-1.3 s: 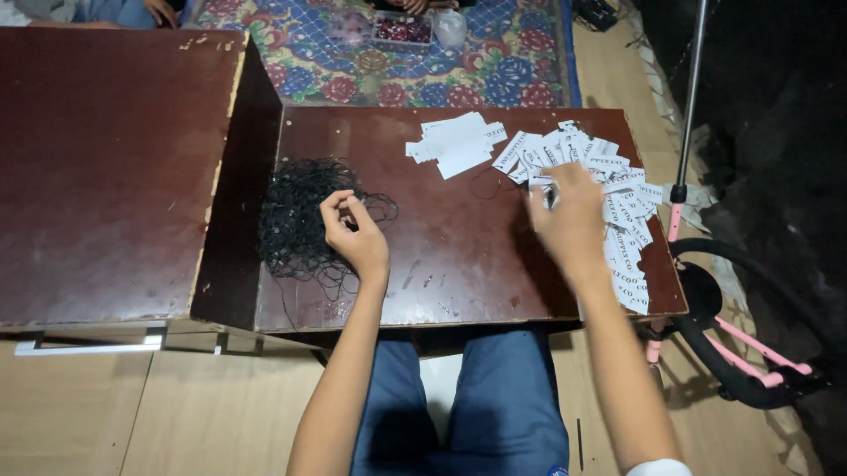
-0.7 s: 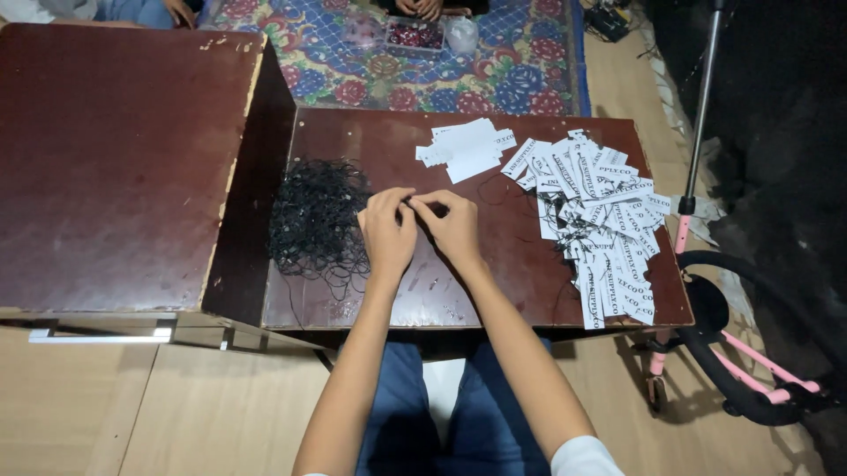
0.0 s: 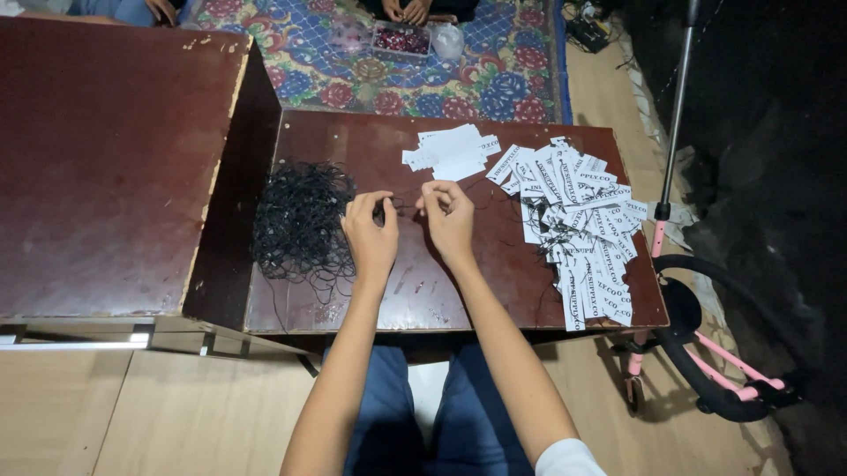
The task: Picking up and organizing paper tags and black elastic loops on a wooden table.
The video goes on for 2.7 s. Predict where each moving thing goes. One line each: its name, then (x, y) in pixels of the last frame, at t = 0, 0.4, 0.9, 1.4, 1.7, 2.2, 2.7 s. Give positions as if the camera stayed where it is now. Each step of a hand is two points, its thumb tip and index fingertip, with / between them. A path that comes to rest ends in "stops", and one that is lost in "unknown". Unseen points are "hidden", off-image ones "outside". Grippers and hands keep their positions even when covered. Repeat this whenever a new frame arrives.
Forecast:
left hand: (385, 201)/(393, 197) (373, 196)/(380, 191) (384, 205)/(377, 172) (401, 200)/(403, 194) (406, 201)/(401, 191) (404, 199)/(395, 188) (405, 188)/(397, 177)
right hand: (426, 187)/(423, 189) (420, 192)/(419, 190) (419, 188)/(419, 186) (438, 184)/(438, 181) (428, 194)/(442, 173) (412, 207)/(405, 200) (418, 195)/(414, 197)

